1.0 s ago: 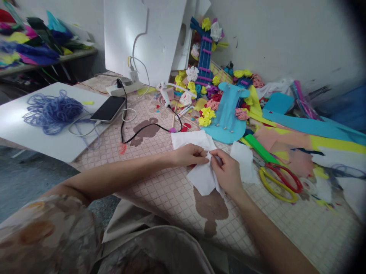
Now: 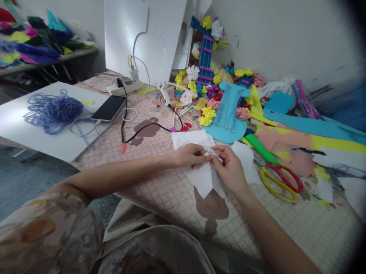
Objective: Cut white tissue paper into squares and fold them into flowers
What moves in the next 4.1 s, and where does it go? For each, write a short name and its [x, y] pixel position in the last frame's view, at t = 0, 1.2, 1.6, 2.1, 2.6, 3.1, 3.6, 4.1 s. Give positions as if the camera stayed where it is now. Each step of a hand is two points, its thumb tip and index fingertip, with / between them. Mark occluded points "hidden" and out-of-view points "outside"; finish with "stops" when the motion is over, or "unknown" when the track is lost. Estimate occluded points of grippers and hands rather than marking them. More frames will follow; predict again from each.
white tissue paper sheet: [206, 176] [206, 175] [208, 170] [205, 175] [206, 173] [209, 168] stops
left hand: [214, 160]/[201, 161] [210, 154]/[208, 153] [210, 149]/[206, 150] [210, 152]/[211, 153] [211, 153]/[212, 154] [212, 145]/[207, 146] [213, 150]/[212, 150] [216, 151]/[211, 151]
right hand: [212, 157]/[212, 149] [216, 156]/[215, 156] [220, 153]/[221, 155] [215, 156]/[217, 155] [217, 157]/[217, 157] [223, 153]/[225, 155] [217, 156]/[220, 151] [222, 157]/[222, 156]

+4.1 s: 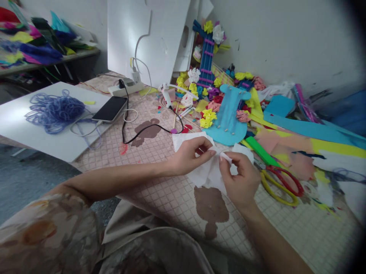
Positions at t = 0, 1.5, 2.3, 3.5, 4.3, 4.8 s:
white tissue paper sheet: [212, 171] [219, 162] [218, 164] [218, 158] [222, 155] [226, 154]
white tissue paper sheet: hidden [202, 156] [204, 159] [200, 152] [202, 148] [204, 149]
left hand: [216, 154]/[212, 153] [213, 145]/[207, 145] [213, 150]/[210, 150] [209, 143]/[206, 145] [205, 138]/[205, 140] [206, 140]/[199, 142]
right hand: [223, 160]/[223, 158] [226, 156]/[228, 156] [221, 157]/[222, 160] [228, 154]/[228, 159] [230, 150]/[234, 159] [235, 150]/[233, 154]

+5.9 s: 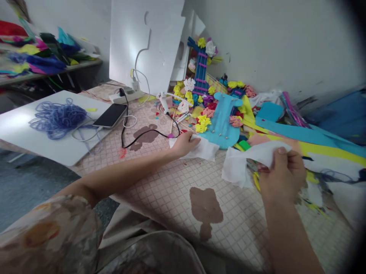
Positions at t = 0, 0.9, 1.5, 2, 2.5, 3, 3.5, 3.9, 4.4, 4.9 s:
white tissue paper sheet: [264, 153] [273, 159] [214, 170] [204, 161] [203, 168] [199, 174] [199, 172] [199, 175] [199, 172] [200, 172]
white tissue paper sheet: [205, 149] [237, 163] [233, 161] stops
left hand: [200, 140]/[193, 143] [230, 152]/[237, 138] [209, 168]/[205, 164] [197, 164]/[200, 157] [198, 186]/[203, 180] [185, 181]/[194, 179] [194, 183]/[194, 184] [190, 190]/[190, 190] [193, 185]/[192, 185] [193, 185]/[192, 185]
right hand: [279, 148]/[279, 155] [280, 152]/[281, 154] [225, 163]/[224, 155] [225, 169]/[221, 167] [206, 186]/[207, 187] [211, 188]/[205, 190] [205, 186]/[204, 189] [206, 193]/[205, 195] [204, 187]/[203, 189] [202, 188]/[203, 189]

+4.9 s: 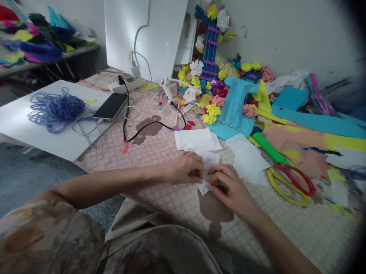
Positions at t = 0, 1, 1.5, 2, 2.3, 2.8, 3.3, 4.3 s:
left hand: [201, 182]/[200, 181] [201, 183]/[199, 181] [200, 183]/[198, 181] [204, 186]/[201, 186] [204, 192]/[201, 185] [203, 192]/[201, 185] [206, 188]/[206, 191] [206, 155]/[208, 154]
right hand: [211, 185]/[211, 186] [211, 185]/[211, 188] [212, 184]/[212, 187] [212, 185]/[209, 186] [209, 189]/[209, 186] [204, 189]/[208, 186] [205, 188]/[210, 180] [212, 159]/[212, 153]

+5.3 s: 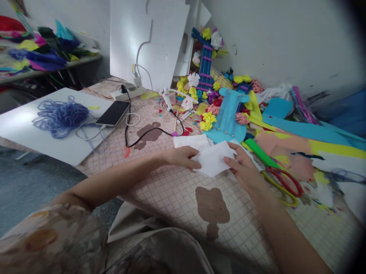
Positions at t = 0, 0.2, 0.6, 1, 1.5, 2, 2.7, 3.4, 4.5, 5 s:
white tissue paper sheet: [214, 160] [215, 163] [201, 169] [202, 168] [203, 170] [205, 176] [204, 172] stops
left hand: [201, 170]/[199, 167] [202, 159]/[200, 157] [200, 155]/[198, 153] [198, 143]/[200, 137] [197, 149]/[202, 148] [199, 202]/[209, 179] [196, 184]/[195, 184] [201, 182]/[198, 180] [200, 183]/[198, 180] [203, 188]/[201, 182]
right hand: [224, 157]/[225, 145] [219, 171]/[216, 149] [216, 175]/[209, 160] [217, 176]/[209, 171] [218, 177]/[206, 169] [213, 180]/[211, 181] [215, 186]/[209, 186] [210, 182]/[209, 185] [209, 182]/[209, 184] [208, 186]/[206, 185]

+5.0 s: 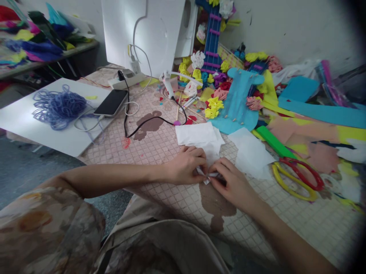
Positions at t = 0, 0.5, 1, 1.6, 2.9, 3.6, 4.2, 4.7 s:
left hand: [207, 179]/[205, 173] [208, 180]/[205, 172] [203, 173]/[203, 170] [204, 172]/[203, 170] [205, 176]/[208, 177] [206, 179]/[208, 176] [205, 176]/[205, 178] [205, 175]/[206, 177]
right hand: [213, 177]/[210, 176] [213, 177]/[211, 176] [214, 174]/[213, 174] [213, 174]/[213, 175] [219, 171]/[216, 167] [213, 173]/[214, 168] [217, 174]/[217, 177] [213, 173]/[215, 177]

